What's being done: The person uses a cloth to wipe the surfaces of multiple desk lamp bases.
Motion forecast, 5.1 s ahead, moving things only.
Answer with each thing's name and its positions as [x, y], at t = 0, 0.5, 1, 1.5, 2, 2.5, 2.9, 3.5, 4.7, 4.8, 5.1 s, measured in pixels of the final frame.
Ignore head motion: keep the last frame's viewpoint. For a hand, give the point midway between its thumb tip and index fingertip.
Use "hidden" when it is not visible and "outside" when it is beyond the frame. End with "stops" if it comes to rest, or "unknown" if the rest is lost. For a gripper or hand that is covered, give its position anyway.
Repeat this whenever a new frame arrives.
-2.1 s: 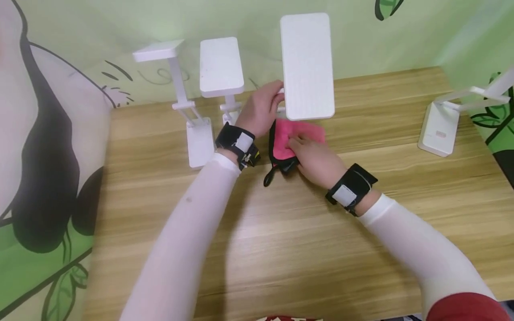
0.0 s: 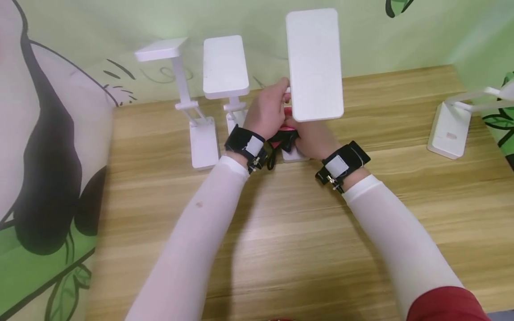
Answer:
pink cloth with black trim: [287, 131] [286, 135] [295, 150] [287, 133] [295, 152] [288, 133] [292, 147] [290, 142] [286, 135] [289, 138] [294, 150]
right hand: [284, 133] [284, 140] [293, 160] [284, 136] [291, 161] [288, 134] [291, 155] [290, 150] [289, 139] [290, 145] [290, 157]

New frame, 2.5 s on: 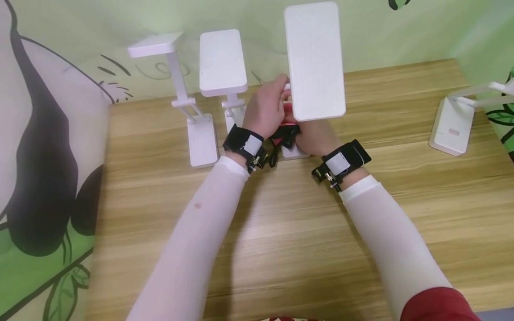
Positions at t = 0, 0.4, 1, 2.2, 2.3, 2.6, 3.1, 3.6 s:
pink cloth with black trim: [288, 130] [291, 145] [289, 140] [285, 133] [288, 136] [294, 147] [285, 137] [296, 154]
right hand: [287, 131] [290, 153] [290, 148] [288, 136] [289, 142] [290, 155] [287, 142] [296, 166]

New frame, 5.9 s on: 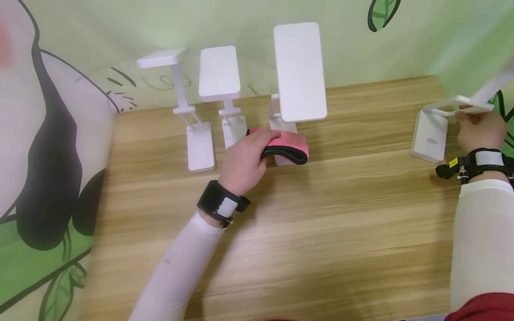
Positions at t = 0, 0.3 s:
white folding desk lamp: [475, 102] [431, 97]
right hand: [440, 113] [401, 111]

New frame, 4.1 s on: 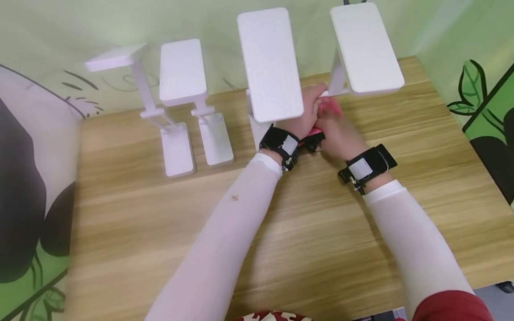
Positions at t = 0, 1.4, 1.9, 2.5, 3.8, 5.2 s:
pink cloth with black trim: [320, 121] [320, 120] [319, 140] [321, 147] [321, 146] [322, 121]
right hand: [309, 135] [309, 133] [310, 143] [313, 153] [315, 154] [312, 133]

